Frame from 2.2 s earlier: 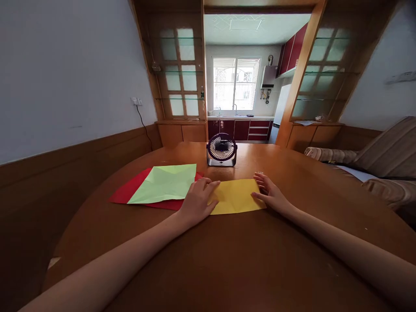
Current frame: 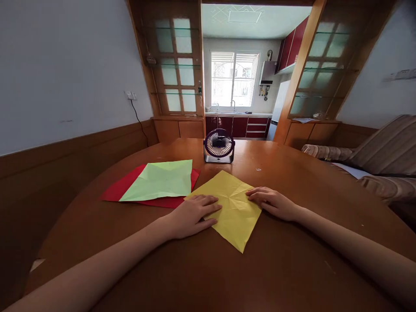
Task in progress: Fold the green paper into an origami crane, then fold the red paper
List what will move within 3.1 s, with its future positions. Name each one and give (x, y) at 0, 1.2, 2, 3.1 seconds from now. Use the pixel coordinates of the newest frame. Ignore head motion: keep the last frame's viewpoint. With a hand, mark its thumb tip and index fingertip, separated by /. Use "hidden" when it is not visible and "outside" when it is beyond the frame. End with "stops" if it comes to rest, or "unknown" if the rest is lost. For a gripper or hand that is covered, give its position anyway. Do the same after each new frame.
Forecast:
yellow square paper: (229, 205) (234, 189) (234, 194) (226, 186)
left hand: (216, 221)/(225, 208) (217, 205)/(211, 209) (219, 215)/(223, 213) (212, 205)/(216, 205)
right hand: (257, 203)/(247, 203) (255, 200)/(246, 193) (258, 197)/(251, 196) (257, 215)/(246, 203)

